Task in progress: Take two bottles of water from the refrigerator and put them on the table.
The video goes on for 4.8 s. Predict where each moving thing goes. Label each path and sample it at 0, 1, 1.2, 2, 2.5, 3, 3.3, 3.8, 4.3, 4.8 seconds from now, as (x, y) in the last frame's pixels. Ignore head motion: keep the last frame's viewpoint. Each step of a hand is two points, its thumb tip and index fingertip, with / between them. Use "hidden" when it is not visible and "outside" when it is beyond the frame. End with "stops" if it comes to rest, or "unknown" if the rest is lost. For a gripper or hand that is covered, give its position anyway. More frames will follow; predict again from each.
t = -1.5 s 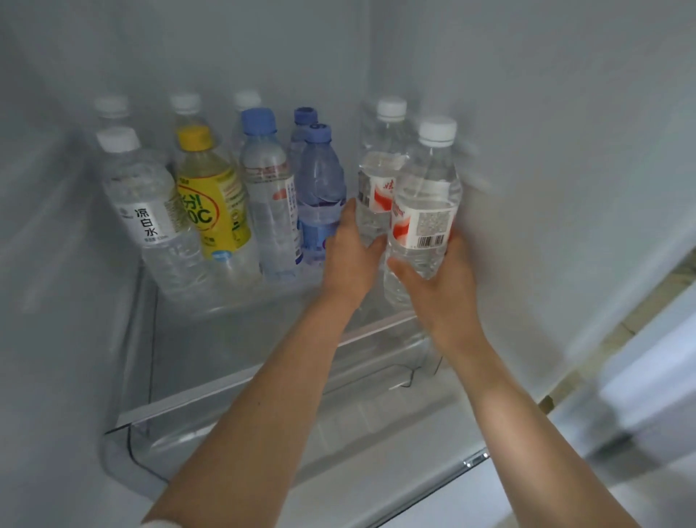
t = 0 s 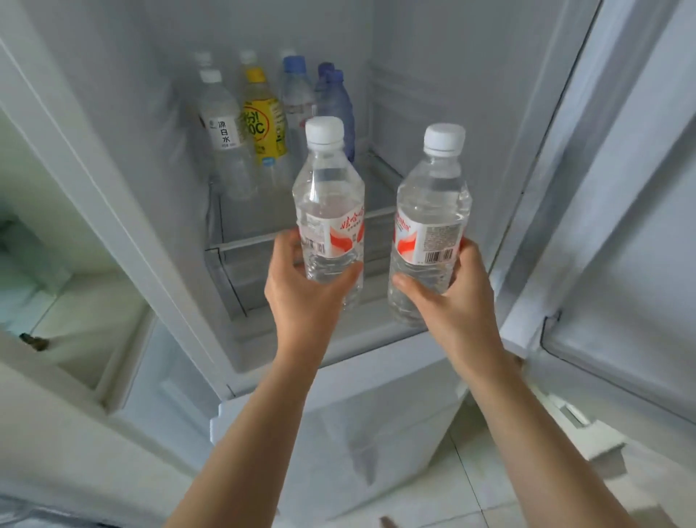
clear water bottle with red and white label: (329, 218) outside outside hidden outside outside outside outside outside outside
clear water bottle with red and white label: (430, 226) outside hidden hidden hidden outside outside outside outside outside
left hand: (360, 265)/(315, 234) outside unknown
right hand: (396, 278)/(434, 241) outside unknown

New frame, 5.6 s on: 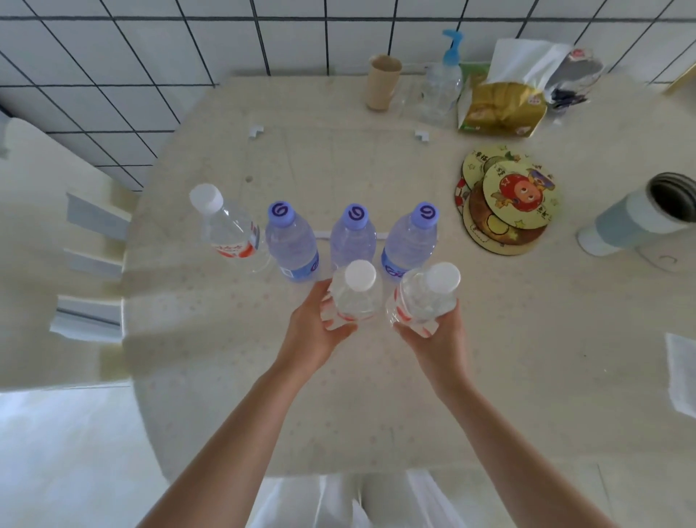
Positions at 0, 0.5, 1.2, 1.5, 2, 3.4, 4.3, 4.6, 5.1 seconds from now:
left hand: (356, 328)/(338, 283) (321, 370)/(320, 335) outside outside outside outside outside outside outside
right hand: (393, 326)/(429, 292) (419, 353)/(452, 323) outside outside outside outside outside outside outside

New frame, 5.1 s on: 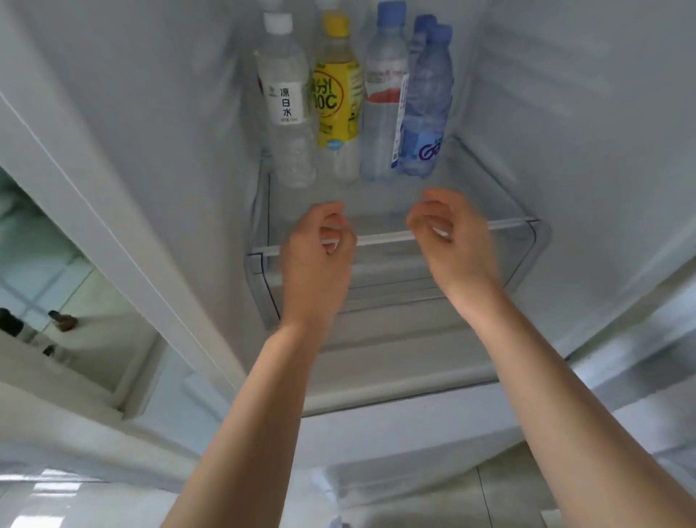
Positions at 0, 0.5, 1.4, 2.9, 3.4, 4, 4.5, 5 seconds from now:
clear water bottle with white label and black characters: (286, 103) (286, 103) (275, 119) (399, 367) outside hidden hidden hidden
blue-tinted Ganten water bottle: (427, 103) (427, 103) (427, 111) (579, 445) outside hidden hidden hidden
left hand: (342, 230)/(347, 207) (330, 158)/(297, 131) (314, 135)/(275, 116) (449, 462)/(400, 405) outside unknown
right hand: (413, 218)/(419, 196) (418, 151)/(442, 134) (407, 133)/(436, 109) (504, 515)/(623, 492) unknown

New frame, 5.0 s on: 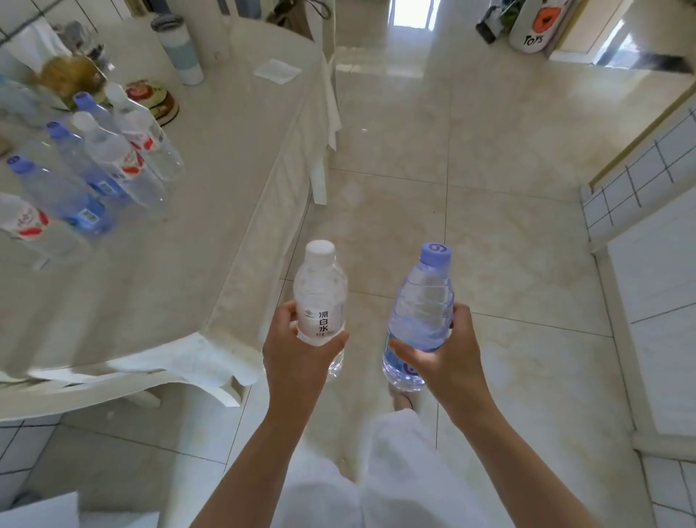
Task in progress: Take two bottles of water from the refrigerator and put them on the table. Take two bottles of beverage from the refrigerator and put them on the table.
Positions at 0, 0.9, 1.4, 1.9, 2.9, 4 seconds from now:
clear water bottle with white label and black characters: (321, 307) (243, 187) (113, 186) (42, 209) (46, 215) (47, 198)
blue-tinted Ganten water bottle: (420, 318) (313, 132) (171, 127) (84, 164) (69, 181) (80, 176)
left hand: (348, 336)/(309, 315) (277, 212)/(242, 215) (165, 205)/(129, 218) (103, 220)/(67, 235) (98, 225)/(54, 241) (167, 235)/(157, 234)
right hand: (392, 346)/(429, 316) (317, 178)/(319, 152) (198, 177)/(193, 148) (115, 204)/(111, 187) (95, 217)/(85, 193) (179, 209)/(166, 203)

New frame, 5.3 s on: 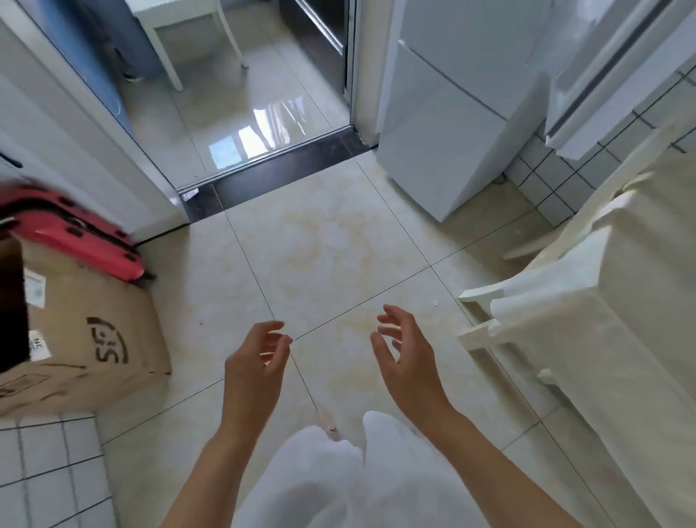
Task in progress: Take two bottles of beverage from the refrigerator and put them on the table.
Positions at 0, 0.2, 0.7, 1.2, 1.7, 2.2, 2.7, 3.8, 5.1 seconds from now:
left hand: (284, 339)/(286, 328) (266, 303)/(267, 293) (306, 158)/(309, 147) (347, 50)/(351, 39) outside outside outside outside outside
right hand: (374, 333)/(381, 308) (359, 293)/(367, 270) (365, 143)/(374, 129) (407, 26)/(419, 18) outside outside outside outside outside

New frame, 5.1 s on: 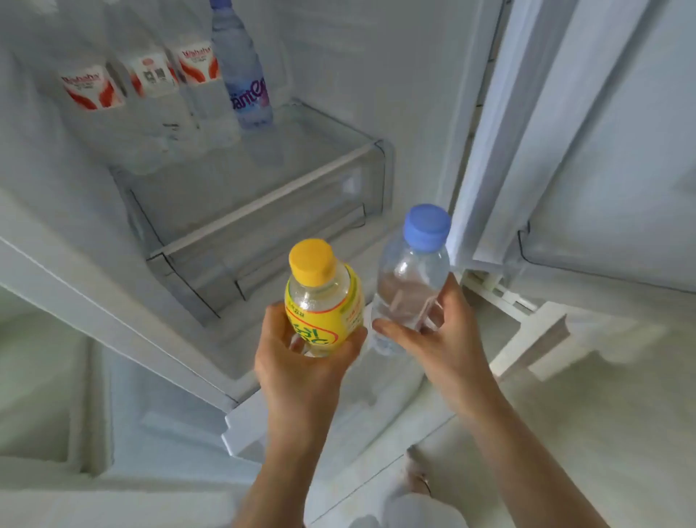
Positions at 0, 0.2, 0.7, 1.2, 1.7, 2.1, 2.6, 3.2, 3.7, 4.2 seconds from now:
yellow-label drink bottle with yellow cap: (323, 305) (375, 371) outside outside outside outside outside outside outside outside
clear bottle with light blue cap and pink label: (410, 281) (495, 375) outside outside outside outside outside outside outside outside
left hand: (364, 332)/(321, 307) (409, 407)/(372, 372) outside outside outside outside outside outside outside outside
right hand: (371, 325)/(404, 281) (451, 416)/(482, 373) outside outside outside outside outside outside outside outside

